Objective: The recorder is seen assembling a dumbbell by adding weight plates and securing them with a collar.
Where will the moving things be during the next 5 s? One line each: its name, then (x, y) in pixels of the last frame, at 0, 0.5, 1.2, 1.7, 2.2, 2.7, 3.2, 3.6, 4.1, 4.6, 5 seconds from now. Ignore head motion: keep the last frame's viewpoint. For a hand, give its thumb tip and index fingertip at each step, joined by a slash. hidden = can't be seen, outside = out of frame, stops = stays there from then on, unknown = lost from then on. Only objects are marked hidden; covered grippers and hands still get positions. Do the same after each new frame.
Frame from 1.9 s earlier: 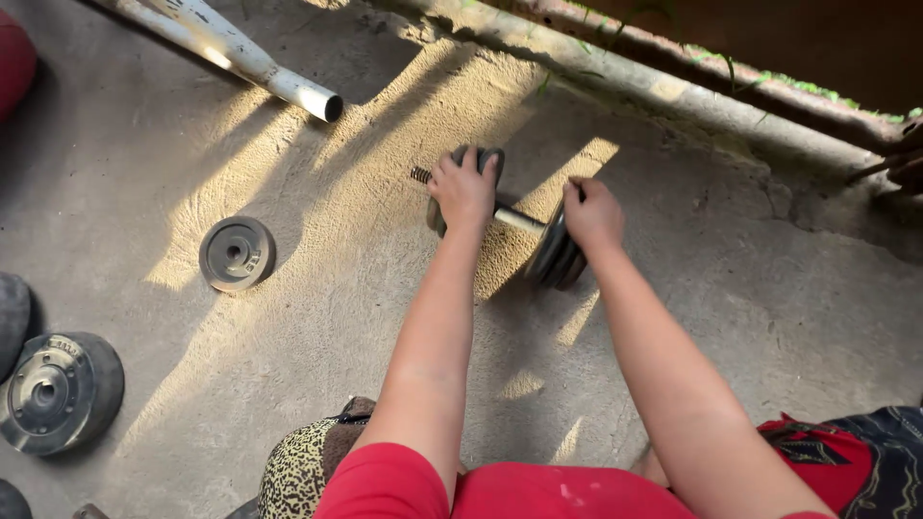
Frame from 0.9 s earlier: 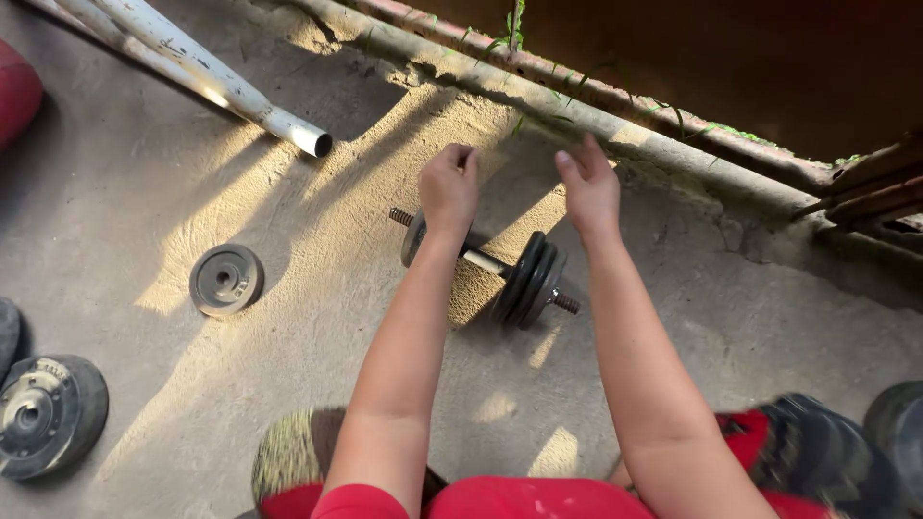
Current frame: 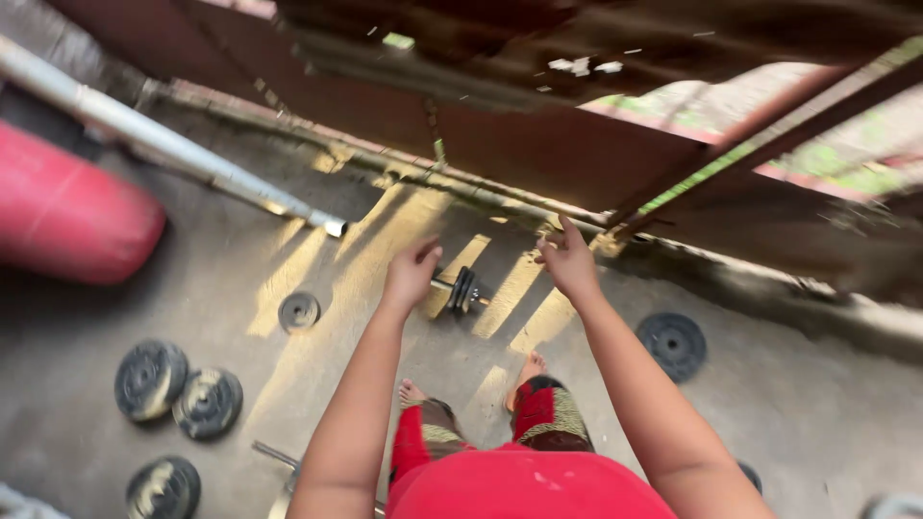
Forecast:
left hand: (438, 250)/(435, 236) (755, 355)/(741, 332) outside outside unknown
right hand: (541, 243)/(562, 212) outside outside outside unknown

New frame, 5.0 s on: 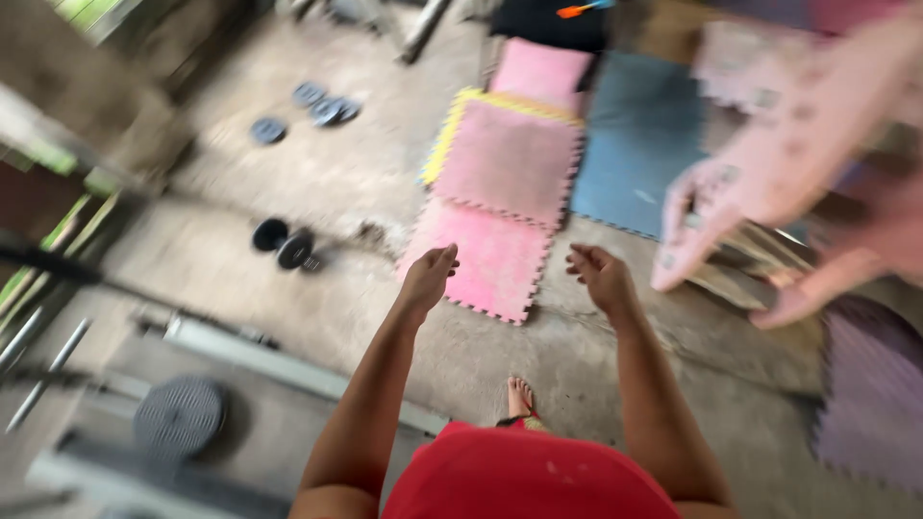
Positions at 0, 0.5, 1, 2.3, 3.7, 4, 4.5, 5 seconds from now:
two-plate dumbbell with black handle: (283, 242) (283, 242) (283, 242) (229, 247) outside outside outside outside
left hand: (454, 249)/(455, 256) (339, 256)/(351, 259) (169, 249)/(191, 256) (265, 276)/(283, 279) (16, 250)/(29, 275) (23, 343)/(51, 361) outside outside
right hand: (575, 256)/(571, 248) (459, 179)/(451, 179) (273, 166)/(271, 166) (230, 237)/(222, 229) (44, 185)/(68, 169) (26, 267)/(42, 245) (103, 472)/(104, 440) outside

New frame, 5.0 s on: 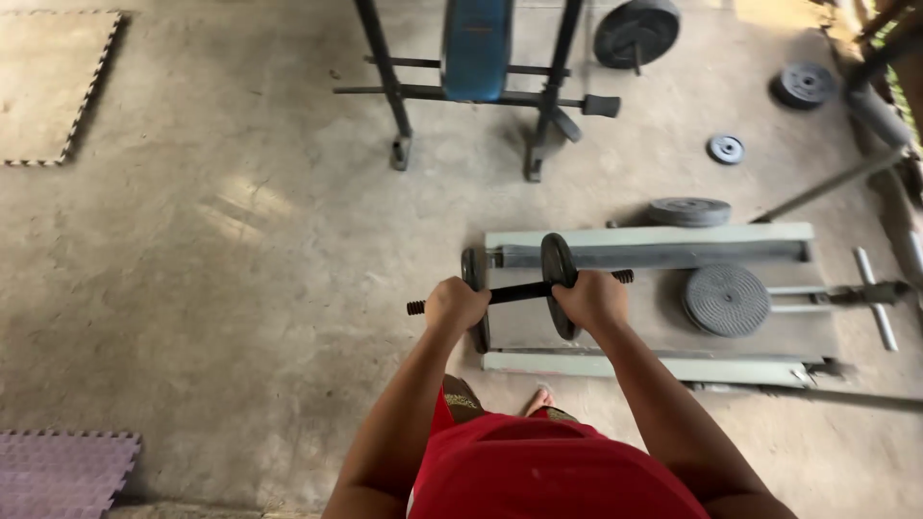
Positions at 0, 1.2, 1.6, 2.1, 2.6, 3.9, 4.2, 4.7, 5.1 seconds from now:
two-plate dumbbell with black handle: (519, 293) (536, 138) (595, 91) (671, 54) outside outside outside outside outside
left hand: (485, 290)/(468, 301) (508, 130)/(491, 144) (576, 76)/(555, 82) (654, 38)/(635, 43) outside outside outside outside outside
right hand: (554, 287)/(573, 290) (567, 147)/(585, 161) (622, 108)/(633, 126) (696, 72)/(704, 90) outside/(762, 10) outside outside outside outside

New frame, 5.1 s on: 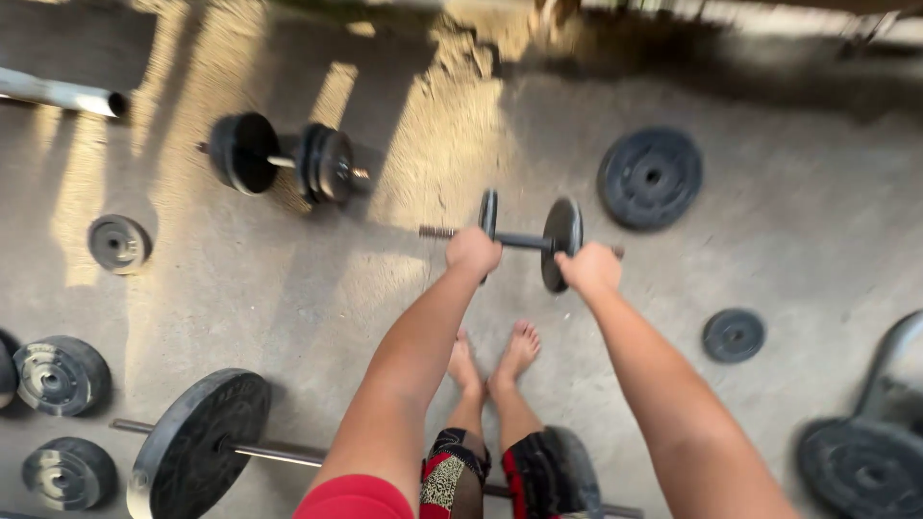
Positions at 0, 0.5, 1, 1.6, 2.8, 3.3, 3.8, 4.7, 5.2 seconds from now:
two-plate dumbbell with black handle: (522, 241) (533, 205) (537, 207) (552, 210) hidden hidden hidden hidden hidden
left hand: (496, 246)/(481, 249) (510, 209)/(495, 211) (514, 210)/(494, 191) (534, 247)/(533, 213) outside outside outside outside outside
right hand: (557, 257)/(584, 265) (558, 218)/(578, 225) (568, 244)/(596, 224) (619, 295)/(653, 263) outside outside outside outside outside

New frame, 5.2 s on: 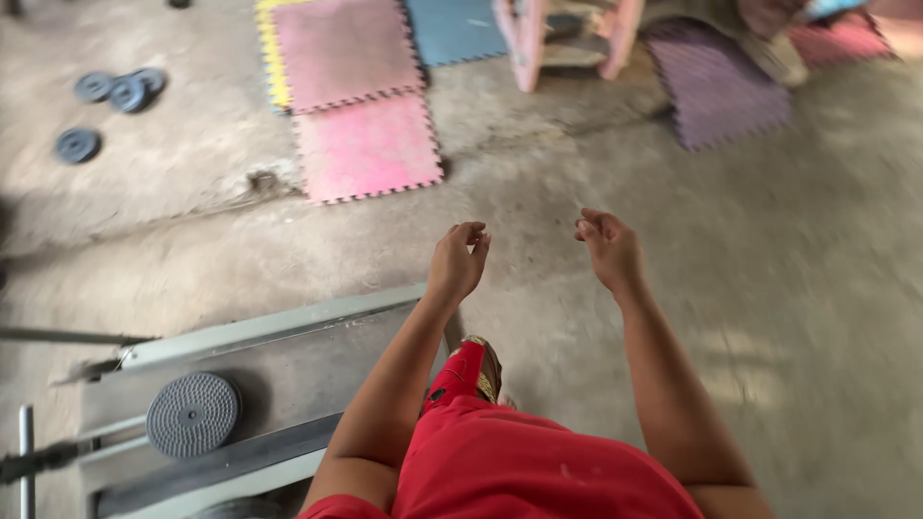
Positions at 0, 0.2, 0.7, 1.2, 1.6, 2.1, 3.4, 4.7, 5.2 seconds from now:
glossy black weight plate: (128, 94) (128, 94) (128, 94) (128, 94) (128, 94) (128, 94) (198, 226) outside outside
left hand: (485, 235)/(481, 227) (467, 188)/(461, 183) (409, 142)/(401, 143) (346, 218)/(335, 220) (255, 265)/(249, 267) (143, 237)/(141, 239) (191, 249)/(189, 253) outside outside/(260, 482)
right hand: (583, 223)/(583, 213) (552, 175)/(553, 168) (481, 125)/(479, 123) (403, 139)/(396, 136) (321, 175)/(317, 168) (227, 153)/(230, 151) (256, 238)/(272, 226) outside outside

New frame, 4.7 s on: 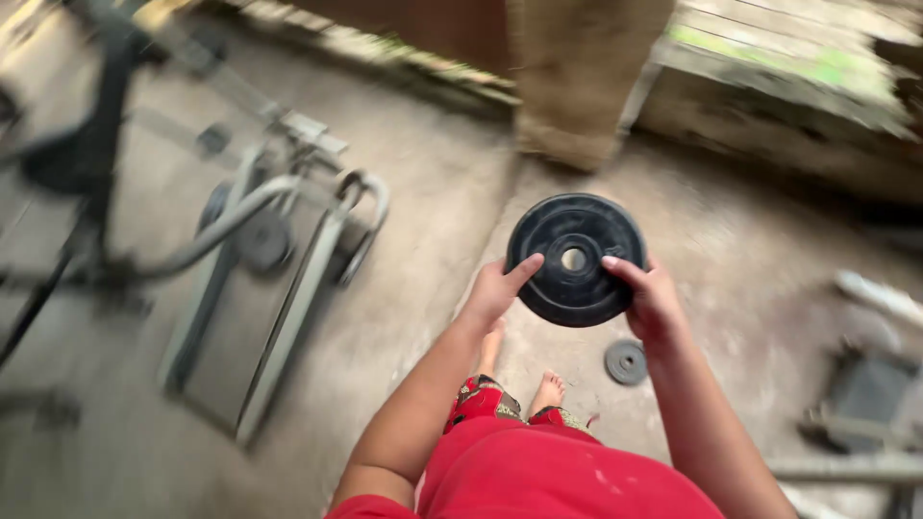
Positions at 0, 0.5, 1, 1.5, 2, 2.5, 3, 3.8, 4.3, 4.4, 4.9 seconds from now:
glossy black weight plate: (574, 259) (262, 341) outside outside outside outside outside outside outside outside outside
left hand: (539, 258)/(542, 262) (227, 374)/(264, 377) outside outside outside outside outside outside outside outside outside
right hand: (609, 260)/(606, 248) (284, 314)/(286, 298) outside/(17, 440) outside outside outside outside outside outside outside outside

